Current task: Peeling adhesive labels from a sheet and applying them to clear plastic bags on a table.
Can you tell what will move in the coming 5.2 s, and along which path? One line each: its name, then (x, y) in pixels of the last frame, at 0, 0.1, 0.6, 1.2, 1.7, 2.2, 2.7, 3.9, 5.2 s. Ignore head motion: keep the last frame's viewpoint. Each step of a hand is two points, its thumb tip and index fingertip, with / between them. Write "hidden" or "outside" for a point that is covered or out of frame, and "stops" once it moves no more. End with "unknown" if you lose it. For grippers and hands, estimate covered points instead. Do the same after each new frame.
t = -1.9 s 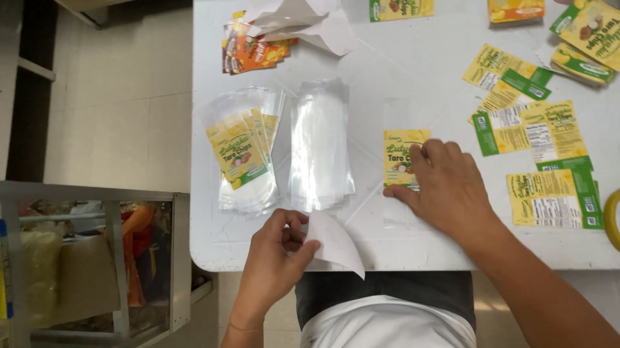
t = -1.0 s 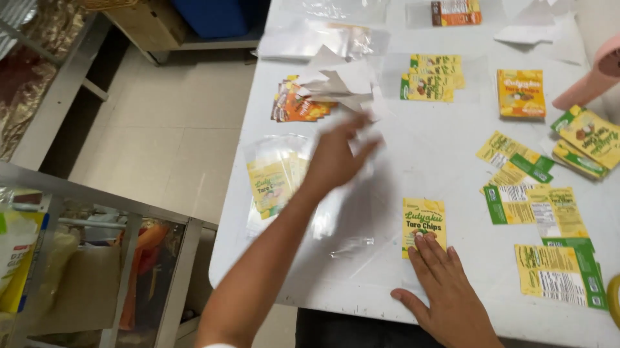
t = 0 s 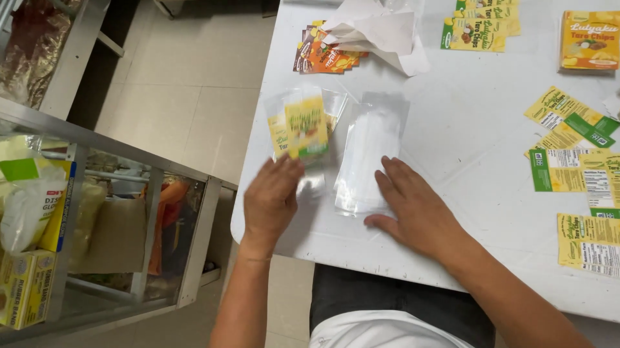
yellow taro chips label: (307, 127) (301, 142) stops
clear plastic bag: (308, 133) (305, 147) (300, 146) stops
clear plastic bag: hidden hidden (377, 154) (379, 158) (433, 198) (449, 181) (467, 184) stops
yellow taro chips label: hidden hidden hidden hidden hidden hidden hidden outside (449, 243)
left hand: (296, 174)/(305, 166) (314, 193)/(308, 181) (355, 211)/(334, 175) (353, 205)/(334, 168) (430, 219)/(428, 194) (465, 217)/(463, 191) (457, 205)/(469, 188) (463, 199)/(468, 187) (479, 236)/(452, 234)
right hand: (368, 216)/(380, 176) (360, 223)/(375, 180) (374, 206)/(374, 194) (354, 231)/(368, 192) (453, 238)/(443, 215) (440, 260)/(467, 228) (602, 159)/outside outside (484, 247)/(496, 231)

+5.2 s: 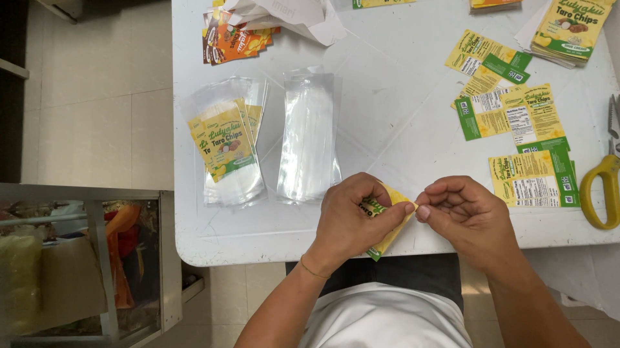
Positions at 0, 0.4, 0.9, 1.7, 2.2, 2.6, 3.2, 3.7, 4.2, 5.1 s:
yellow taro chips label: (386, 218) (383, 221) (381, 219) (378, 212) (379, 205) (382, 203) (383, 196) (383, 196) (382, 201) (389, 193)
left hand: (409, 206)/(384, 210) (405, 208)/(379, 212) (404, 207)/(378, 211) (402, 198)/(376, 202) (400, 192)/(377, 194) (404, 190)/(379, 194) (404, 186)/(380, 193) (405, 186)/(379, 198) (409, 191)/(380, 201) (412, 189)/(383, 201)
right hand: (420, 213)/(428, 195) (418, 215)/(427, 199) (416, 213)/(425, 199) (412, 205)/(418, 195) (413, 200)/(419, 189) (416, 197)/(422, 185) (417, 194)/(426, 183) (417, 196)/(429, 185) (421, 199)/(432, 185) (424, 198)/(447, 182)

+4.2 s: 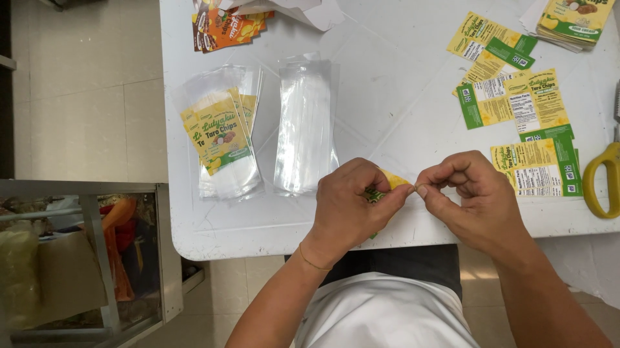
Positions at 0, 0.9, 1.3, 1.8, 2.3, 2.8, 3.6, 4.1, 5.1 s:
yellow taro chips label: (382, 195) (389, 187) (405, 140) (396, 143) (396, 148) (405, 181) (407, 131) (401, 127) (404, 132)
white backing paper: hidden hidden hidden hidden hidden (415, 168) (371, 124) hidden hidden
left hand: (410, 185)/(379, 196) (413, 183)/(383, 195) (415, 174)/(416, 166) (413, 170)/(417, 169) (411, 177)/(408, 180) (391, 178)/(392, 182) (399, 129)/(392, 110) (386, 133)/(379, 105) (396, 151)/(391, 134)
right hand: (421, 193)/(433, 178) (425, 191)/(449, 175) (446, 161)/(480, 144) (430, 169)/(443, 161) (428, 177)/(430, 171) (442, 162)/(446, 149) (420, 139)/(417, 147) (417, 140)/(431, 140) (419, 147)/(433, 149)

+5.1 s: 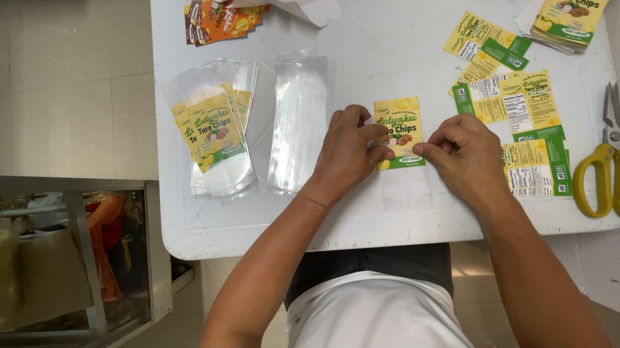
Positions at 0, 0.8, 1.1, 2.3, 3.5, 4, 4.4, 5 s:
clear plastic bag: (402, 150) (402, 150) (402, 150) (402, 150) (395, 144) (408, 180) (213, 140) (213, 140)
yellow taro chips label: (399, 132) (400, 132) (399, 133) (398, 136) (395, 135) (408, 173) (211, 137) (211, 137)
left hand: (391, 151)/(387, 134) (391, 151)/(387, 129) (391, 150)/(387, 128) (390, 151)/(386, 129) outside (419, 244)/(417, 223) (122, 165)/(93, 165) (280, 205)/(263, 176)
right hand: (415, 147)/(428, 149) (415, 147)/(428, 149) (414, 147)/(428, 149) (408, 104)/(405, 102) (378, 168)/(374, 153) (484, 123)/(472, 124) (495, 129)/(495, 123) (533, 145)/(553, 127)

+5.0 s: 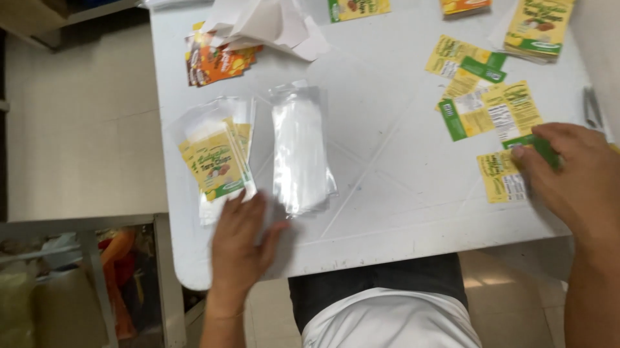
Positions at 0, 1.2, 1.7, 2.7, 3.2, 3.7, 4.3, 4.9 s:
yellow taro chips label: hidden (540, 23) (541, 24) (417, 168) (402, 199) (386, 216) (387, 212) (388, 208)
stack of yellow labels: (539, 27) (542, 27) (542, 27) (553, 30) stops
left hand: (285, 225)/(268, 198) (418, 225)/(406, 206) (415, 222)/(407, 202) (415, 214)/(400, 196) (387, 202)/(390, 201) (409, 201)/(386, 212) stops
right hand: (521, 150)/(538, 131) (527, 61)/(539, 24) (515, 62)/(531, 52) (435, 191)/(423, 185) (421, 202)/(424, 181) (419, 207)/(426, 192) (424, 206)/(437, 191) (424, 203)/(438, 191)

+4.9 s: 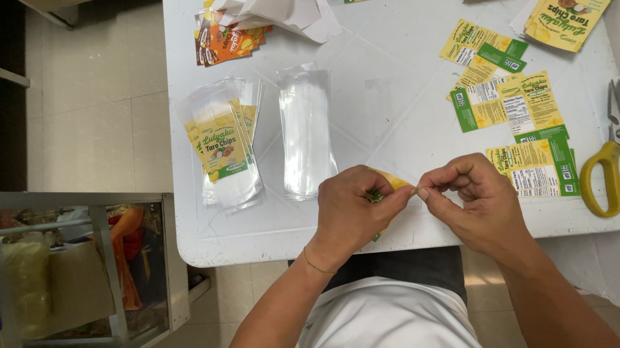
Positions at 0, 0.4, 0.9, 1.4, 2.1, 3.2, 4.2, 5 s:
yellow taro chips label: (385, 198) (385, 194) (388, 188) (404, 154) (408, 154) (403, 194) (390, 136) (391, 135)
left hand: (408, 188)/(385, 202) (409, 185)/(384, 201) (413, 184)/(388, 198) (419, 185)/(419, 179) (416, 184)/(418, 183) (397, 173)/(395, 169) (387, 152)/(382, 137) (386, 151)/(379, 129)
right hand: (422, 195)/(437, 183) (421, 193)/(435, 180) (426, 191)/(453, 176) (445, 176)/(479, 162) (432, 184)/(436, 188) (405, 190)/(409, 191) (407, 139)/(420, 141) (407, 138)/(422, 141)

